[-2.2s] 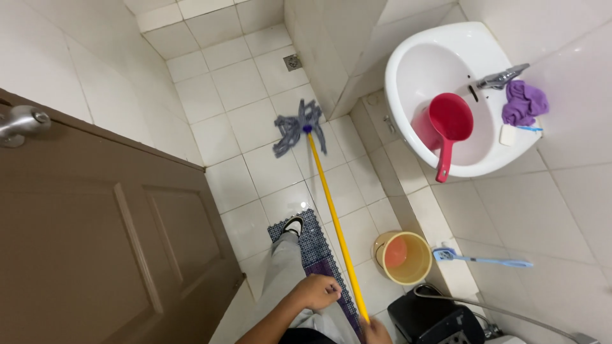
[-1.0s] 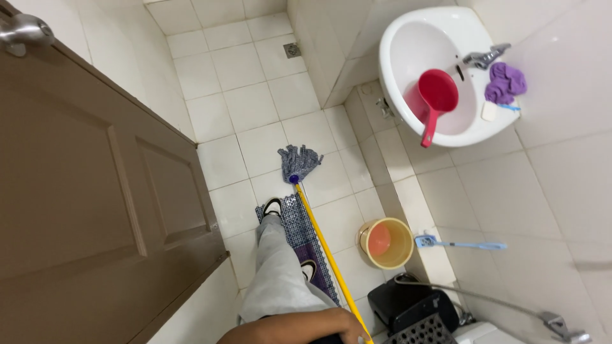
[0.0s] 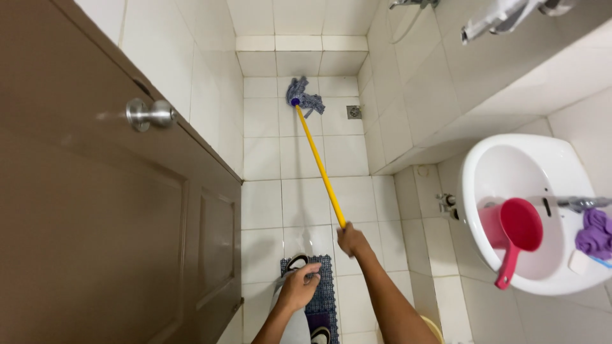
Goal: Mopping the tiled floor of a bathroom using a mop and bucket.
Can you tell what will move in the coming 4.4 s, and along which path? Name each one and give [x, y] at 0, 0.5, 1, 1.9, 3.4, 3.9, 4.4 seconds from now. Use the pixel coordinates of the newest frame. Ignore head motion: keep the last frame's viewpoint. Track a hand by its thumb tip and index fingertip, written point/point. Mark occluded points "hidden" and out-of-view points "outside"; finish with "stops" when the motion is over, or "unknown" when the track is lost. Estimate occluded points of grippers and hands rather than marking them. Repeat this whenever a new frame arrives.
yellow-handled string mop: [318, 162] hidden hidden [338, 252] [347, 244] [359, 312] [360, 228]
left hand: [319, 275]/[320, 262] outside [331, 324]/[332, 325] [350, 329]/[354, 319] outside/[373, 328] outside [360, 310]/[371, 303]

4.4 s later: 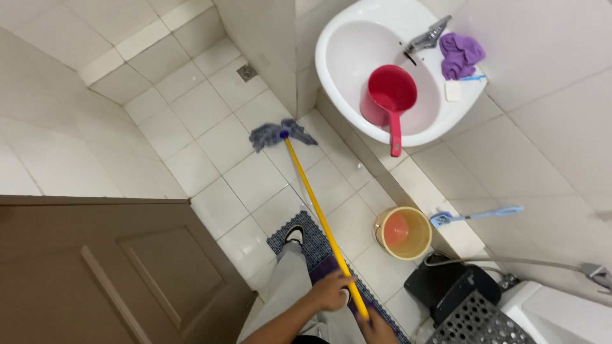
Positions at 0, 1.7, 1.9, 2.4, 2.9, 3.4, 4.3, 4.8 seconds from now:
yellow-handled string mop: [318, 210] [297, 198] [296, 188] [381, 284] [418, 331] [313, 221] outside [357, 282]
left hand: [345, 294]/[355, 280] [314, 270]/[325, 241] [313, 235]/[315, 207] outside outside [318, 275]/[319, 272] outside outside
right hand: [355, 299]/[357, 298] [336, 290]/[338, 284] [327, 265]/[326, 265] outside outside [357, 322]/[370, 307] outside outside

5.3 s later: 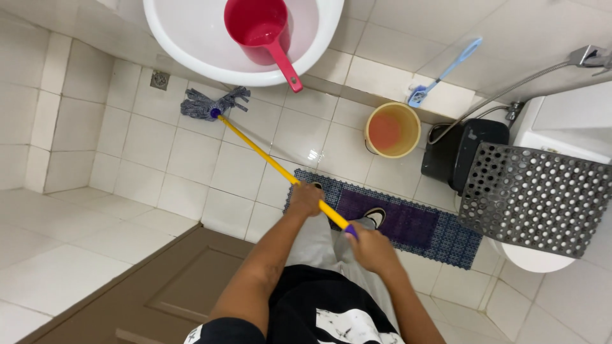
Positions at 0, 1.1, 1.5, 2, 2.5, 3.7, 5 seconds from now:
yellow-handled string mop: [275, 165] [355, 211] [266, 164] [336, 205] [405, 249] [400, 211] [397, 249]
left hand: [319, 208]/[319, 199] [413, 269]/[407, 263] [309, 215]/[311, 202] [417, 286]/[404, 271] outside/[482, 330] [447, 242]/[418, 237] [373, 303]/[352, 290]
right hand: [348, 237]/[351, 225] [448, 304]/[455, 290] [327, 228]/[330, 216] [445, 307]/[442, 290] unknown

